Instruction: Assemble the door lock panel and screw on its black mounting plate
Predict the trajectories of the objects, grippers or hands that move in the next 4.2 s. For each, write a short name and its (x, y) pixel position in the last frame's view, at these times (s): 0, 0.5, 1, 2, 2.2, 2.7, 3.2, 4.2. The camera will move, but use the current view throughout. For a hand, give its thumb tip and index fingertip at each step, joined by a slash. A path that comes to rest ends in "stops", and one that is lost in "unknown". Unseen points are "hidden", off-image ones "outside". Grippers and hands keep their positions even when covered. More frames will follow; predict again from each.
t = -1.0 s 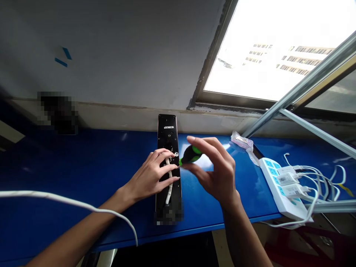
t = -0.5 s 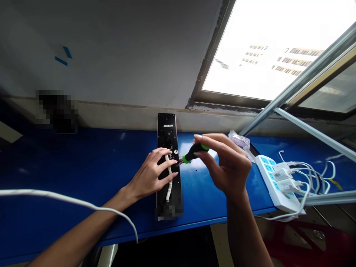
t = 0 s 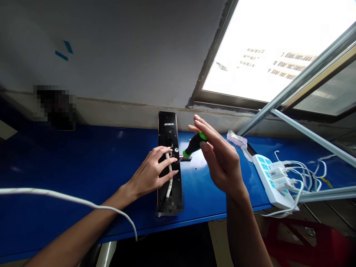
green and black screwdriver: (192, 146) (195, 152) (206, 149) (240, 142) (235, 133) (186, 126) (171, 131) (174, 135)
left hand: (175, 171)/(177, 161) (176, 172)/(178, 161) (183, 172)/(186, 159) (192, 161)/(193, 163) (183, 159)/(185, 159) (165, 156)/(165, 154) stops
right hand: (199, 148)/(195, 125) (194, 150)/(197, 131) (201, 151)/(215, 128) (228, 144)/(254, 126) (220, 135)/(249, 114) (180, 132)/(191, 105) (165, 141)/(165, 116) (170, 141)/(170, 119)

